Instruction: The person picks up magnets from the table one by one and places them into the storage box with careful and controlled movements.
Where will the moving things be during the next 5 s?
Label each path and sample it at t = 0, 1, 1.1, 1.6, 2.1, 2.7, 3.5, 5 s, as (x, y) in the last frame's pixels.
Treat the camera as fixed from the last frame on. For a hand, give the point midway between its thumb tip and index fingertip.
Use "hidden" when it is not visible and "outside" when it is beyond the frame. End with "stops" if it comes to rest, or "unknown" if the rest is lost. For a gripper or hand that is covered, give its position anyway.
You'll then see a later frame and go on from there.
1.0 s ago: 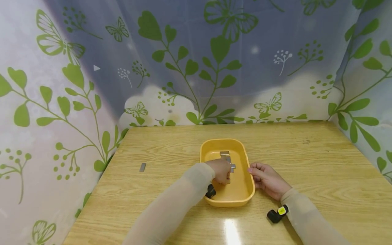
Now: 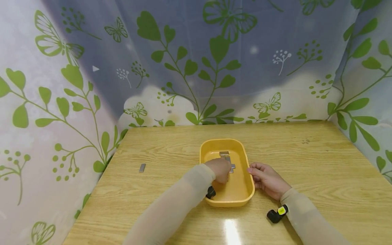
left hand: (224, 174) (223, 171) (223, 170) (224, 169) (229, 165) (201, 158) (154, 163) (144, 165)

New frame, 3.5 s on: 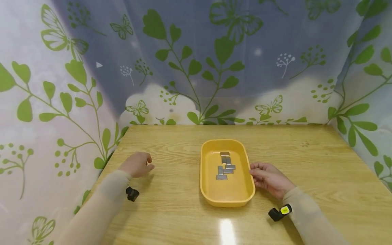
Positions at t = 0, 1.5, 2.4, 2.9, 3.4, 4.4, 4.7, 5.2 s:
left hand: (155, 162) (145, 164) (156, 166) (169, 168) (184, 170) stops

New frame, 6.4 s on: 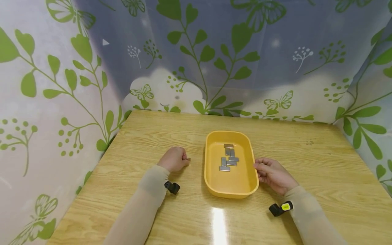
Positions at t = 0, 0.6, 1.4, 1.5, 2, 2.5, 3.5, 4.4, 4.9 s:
small flat silver magnet: (187, 159) (187, 159) (190, 160) (189, 159) (192, 155) (203, 156) hidden hidden hidden
left hand: (187, 160) (190, 161) (192, 161) (193, 160) (196, 154) (206, 155) (224, 158) (232, 169) (231, 172)

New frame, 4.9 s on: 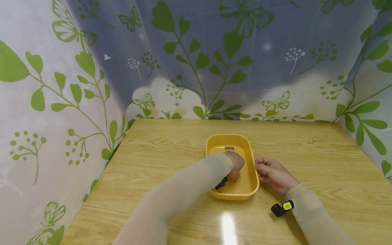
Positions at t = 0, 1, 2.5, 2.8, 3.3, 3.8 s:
left hand: (231, 174) (234, 172) (229, 171) (229, 171) (230, 170) (236, 162)

